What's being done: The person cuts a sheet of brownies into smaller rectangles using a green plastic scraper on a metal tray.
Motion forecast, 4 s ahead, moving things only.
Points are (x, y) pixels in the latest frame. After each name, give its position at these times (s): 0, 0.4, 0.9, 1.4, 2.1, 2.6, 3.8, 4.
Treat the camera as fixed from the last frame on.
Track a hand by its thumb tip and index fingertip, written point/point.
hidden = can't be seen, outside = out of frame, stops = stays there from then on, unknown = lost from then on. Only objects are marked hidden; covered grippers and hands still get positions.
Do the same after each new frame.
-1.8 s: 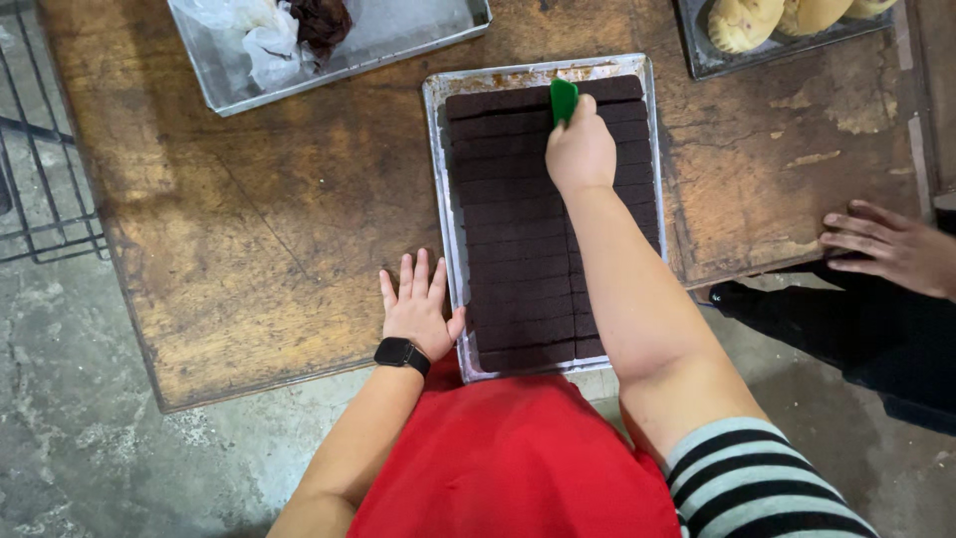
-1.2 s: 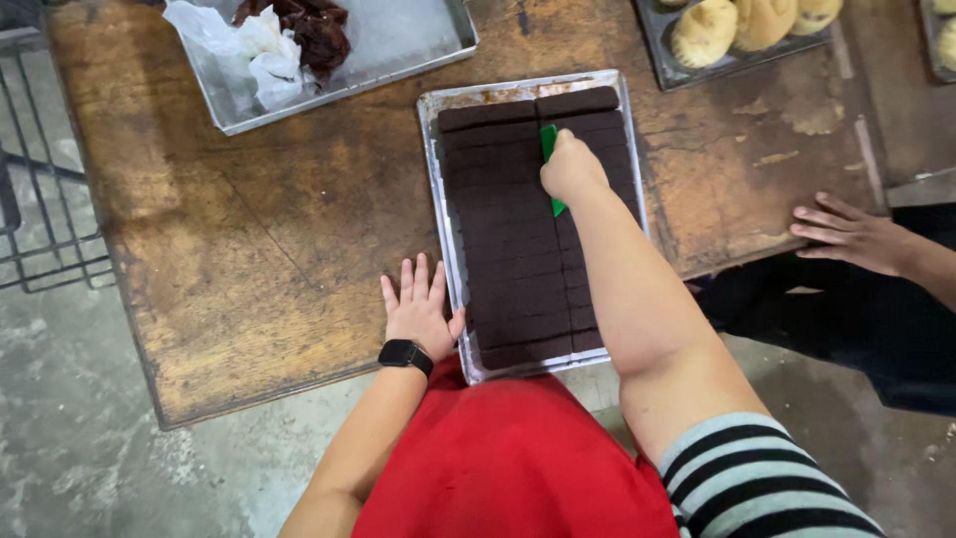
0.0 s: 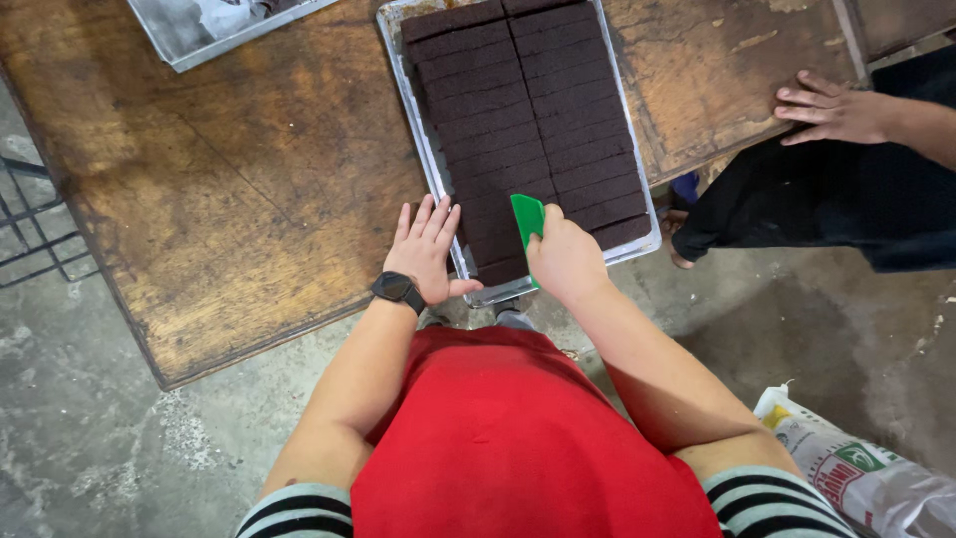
green plastic scraper: (529, 227) (537, 230) (593, 241) (534, 219) (521, 208) (526, 208) (498, 115) (493, 107)
right hand: (534, 235)/(550, 222) (547, 228)/(564, 213) (600, 245)/(617, 231) (538, 232)/(554, 219) (525, 222)/(537, 216) (529, 225)/(541, 213) (499, 133)/(513, 122) (493, 123)/(508, 111)

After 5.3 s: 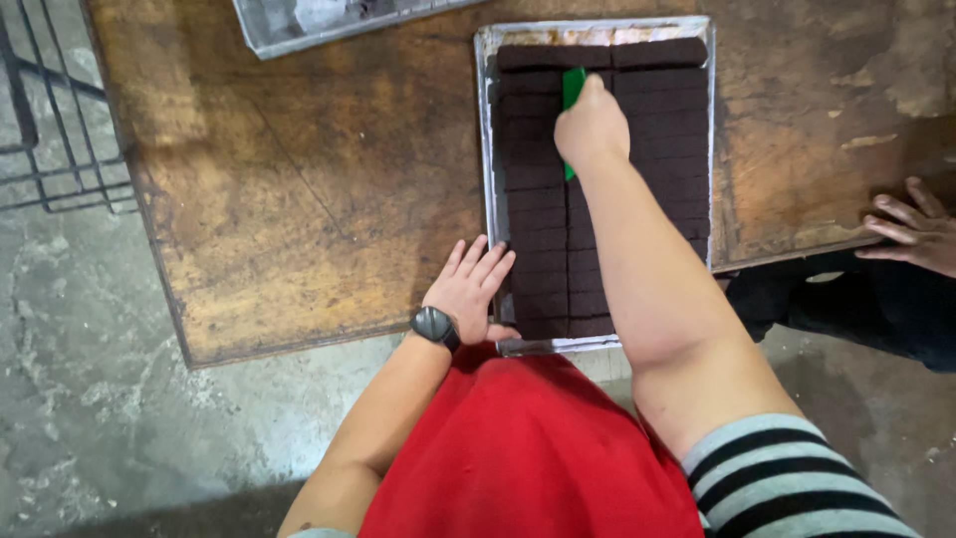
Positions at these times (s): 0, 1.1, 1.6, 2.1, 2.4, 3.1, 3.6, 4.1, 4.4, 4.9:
green plastic scraper: (571, 112) (565, 99) (741, 250) (689, 305) (692, 295) (680, 274) (689, 267) (676, 223) (682, 239) (684, 186)
right hand: (577, 108)/(587, 92) (574, 106)/(578, 90) (743, 246)/(757, 222) (696, 310)/(716, 298) (694, 308)/(710, 298) (675, 290)/(688, 286) (683, 282)/(694, 276) (670, 240)/(689, 232) (677, 254)/(688, 253) (680, 199)/(697, 195)

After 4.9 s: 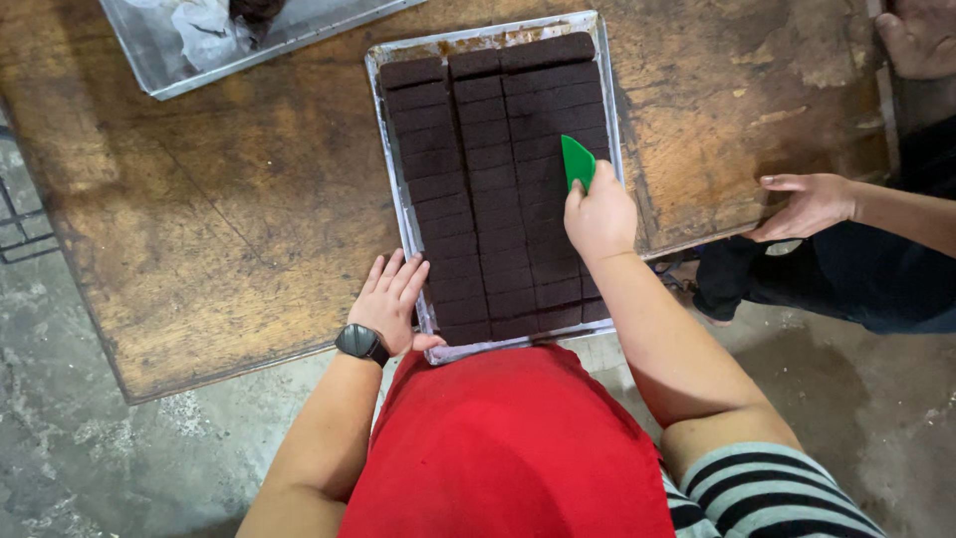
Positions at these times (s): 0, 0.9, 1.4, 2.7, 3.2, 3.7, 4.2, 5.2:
green plastic scraper: (578, 167) (571, 104) (564, 98) (562, 132) (687, 247) (651, 296) (602, 301) (610, 338)
metal tray of brownies: (503, 188) (503, 188) (503, 188) (503, 188) (503, 188) (520, 193) (472, 199) (425, 198)
left hand: (442, 346)/(422, 262) (445, 344)/(425, 260) (444, 346)/(425, 264) (450, 342)/(426, 260) (445, 347)/(422, 266) (437, 343)/(420, 307) (404, 354)/(388, 326) (260, 105)/(217, 66)
right hand: (576, 181)/(593, 173) (569, 120)/(586, 113) (568, 105)/(582, 89) (570, 123)/(575, 108) (698, 238)/(689, 220) (667, 291)/(652, 281) (616, 294)/(605, 279) (631, 338)/(623, 324)

